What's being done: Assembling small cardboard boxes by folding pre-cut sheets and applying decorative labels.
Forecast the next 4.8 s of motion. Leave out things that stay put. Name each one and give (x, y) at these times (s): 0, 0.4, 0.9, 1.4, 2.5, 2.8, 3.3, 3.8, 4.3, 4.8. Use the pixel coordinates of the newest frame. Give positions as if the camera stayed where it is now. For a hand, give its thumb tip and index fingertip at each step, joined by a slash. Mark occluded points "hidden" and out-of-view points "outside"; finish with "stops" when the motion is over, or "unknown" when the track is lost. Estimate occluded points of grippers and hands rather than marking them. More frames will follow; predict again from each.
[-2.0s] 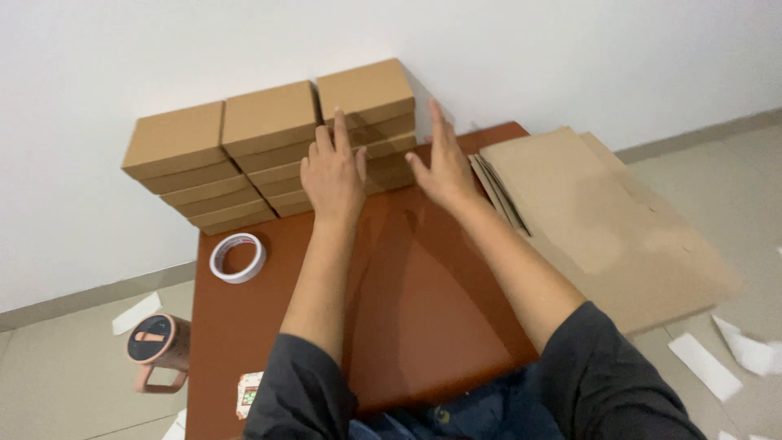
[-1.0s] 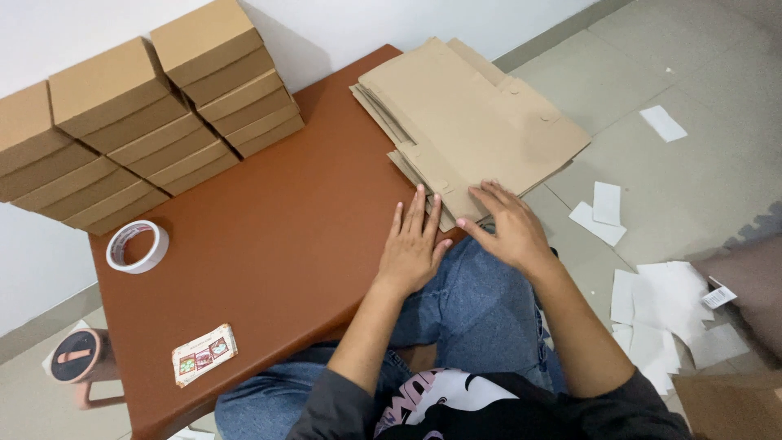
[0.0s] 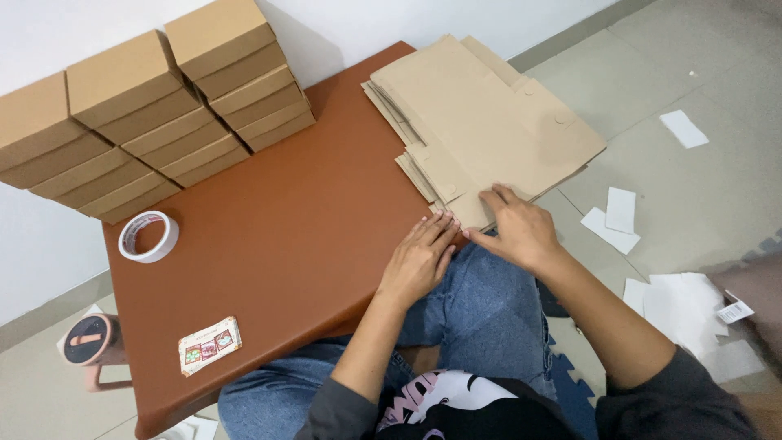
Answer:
pre-cut brown cardboard box sheet: (483, 126) (486, 128) (487, 121) (474, 98) (326, 227) (329, 227) (337, 227) (328, 226) (339, 235) (339, 231)
left hand: (453, 249)/(457, 226) (451, 248)/(455, 230) (449, 245)/(455, 225) (439, 245)/(445, 222) (269, 317)/(266, 322) (274, 310)/(275, 293) (283, 333)/(268, 288) (324, 337)/(299, 288) (302, 345)/(311, 308) (261, 303)/(244, 308)
right hand: (470, 231)/(485, 196) (472, 233)/(486, 194) (503, 198)/(519, 207) (515, 135)/(512, 135) (379, 262)/(373, 253) (389, 263)/(367, 256) (324, 345)/(308, 299) (358, 320)/(329, 271) (411, 289)/(374, 264) (390, 235)/(397, 200)

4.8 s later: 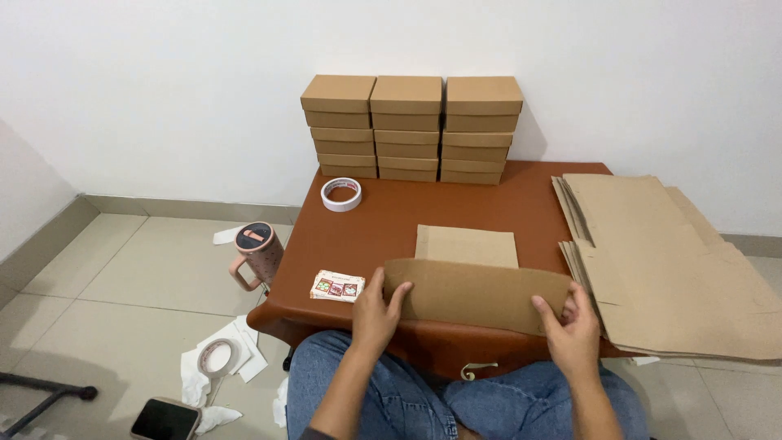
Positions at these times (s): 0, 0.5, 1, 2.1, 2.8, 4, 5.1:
pre-cut brown cardboard box sheet: (472, 279) (467, 281) (475, 280) (486, 257) (473, 281) (467, 273) (463, 280)
left hand: (407, 285)/(391, 281) (410, 288)/(400, 251) (407, 292)/(410, 248) (431, 251)/(422, 246) (419, 290)/(417, 285) (413, 281)/(418, 254) (422, 265)/(433, 254)
right hand: (538, 303)/(558, 280) (524, 301)/(527, 280) (418, 302)/(417, 270) (522, 279)/(531, 260) (517, 292)/(527, 298) (467, 291)/(464, 266) (500, 263)/(484, 245)

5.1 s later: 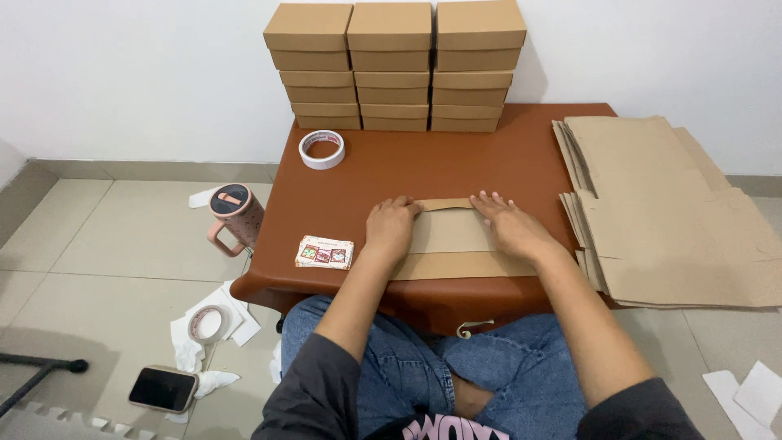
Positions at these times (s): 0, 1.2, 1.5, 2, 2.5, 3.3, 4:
pre-cut brown cardboard box sheet: (452, 238) (457, 240) (458, 228) (403, 208) (408, 214) (410, 214) (447, 207)
left hand: (409, 225)/(420, 212) (415, 216)/(416, 201) (399, 177)/(400, 177) (298, 187)/(295, 181) (449, 268)/(457, 243) (481, 290)/(474, 253) (483, 245)/(495, 243)
right hand: (492, 220)/(474, 201) (503, 236)/(504, 208) (431, 289)/(430, 267) (486, 266)/(475, 266) (504, 253)/(510, 237) (504, 267)/(489, 263) (502, 252)/(504, 242)

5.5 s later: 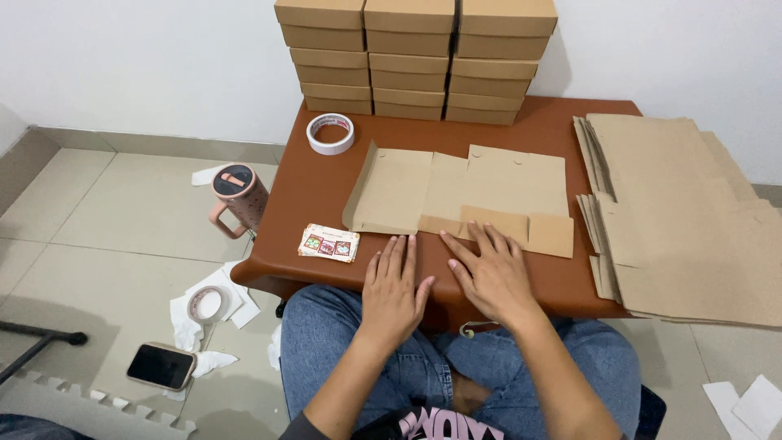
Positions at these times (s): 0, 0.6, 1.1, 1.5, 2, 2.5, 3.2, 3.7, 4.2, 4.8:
pre-cut brown cardboard box sheet: (462, 198) (460, 197) (463, 192) (467, 204) (448, 219) (445, 218) (439, 220) stops
left hand: (432, 277)/(413, 238) (427, 250)/(418, 222) (436, 240)/(417, 213) (428, 228)/(400, 198) (453, 253)/(426, 216) (459, 270)/(451, 231) (464, 280)/(458, 237) stops
right hand: (452, 263)/(443, 238) (460, 258)/(449, 238) (501, 248)/(495, 220) (535, 251)/(525, 237) (479, 289)/(480, 269) (491, 313)/(494, 286) (486, 281)/(541, 237) (471, 283)/(463, 264) (463, 239)/(462, 213) (447, 212)/(451, 186)

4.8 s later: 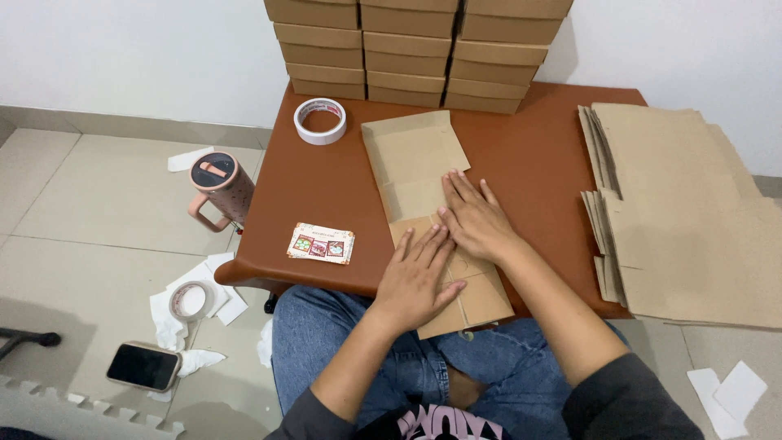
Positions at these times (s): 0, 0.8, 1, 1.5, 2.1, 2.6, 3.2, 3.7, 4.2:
pre-cut brown cardboard box sheet: (431, 220) (432, 219) (432, 216) (429, 217) (429, 218) (429, 211) (462, 192) (438, 210) (434, 202)
left hand: (465, 285)/(453, 240) (468, 283)/(457, 238) (465, 277)/(452, 232) (463, 274)/(449, 231) (464, 278)/(453, 236) (475, 254)/(454, 220) (405, 217)/(427, 176) (413, 244)/(412, 244) (480, 222)/(486, 215)
right hand: (444, 211)/(447, 182) (439, 184)/(443, 143) (445, 159)/(436, 140) (427, 145)/(430, 120) (431, 162)/(437, 146) (505, 292)/(501, 253) (525, 283)/(549, 246) (551, 262)/(559, 236) (551, 247)/(555, 239)

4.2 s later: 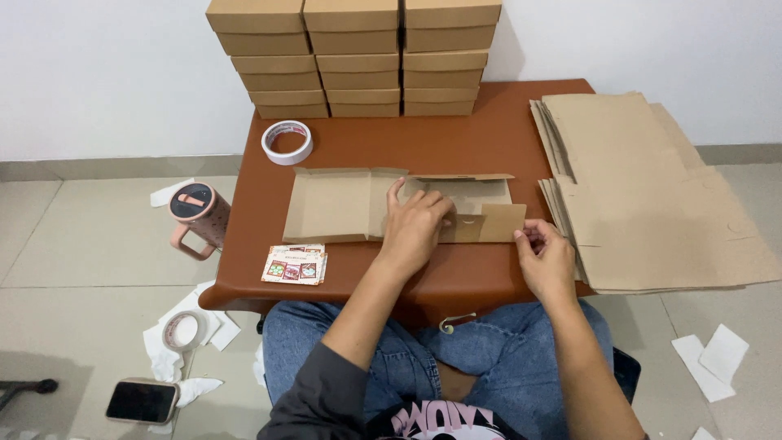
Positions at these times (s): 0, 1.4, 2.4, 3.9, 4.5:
pre-cut brown cardboard box sheet: (403, 205) (394, 198) (394, 198) (451, 200) (453, 199)
left hand: (447, 220)/(451, 213) (473, 227)/(465, 241) (468, 235)/(464, 236) (422, 279)/(419, 268) (425, 257)/(423, 257)
right hand: (519, 238)/(522, 230) (484, 227)/(485, 231) (482, 227)/(483, 233) (448, 263)/(442, 235) (450, 266)/(454, 278)

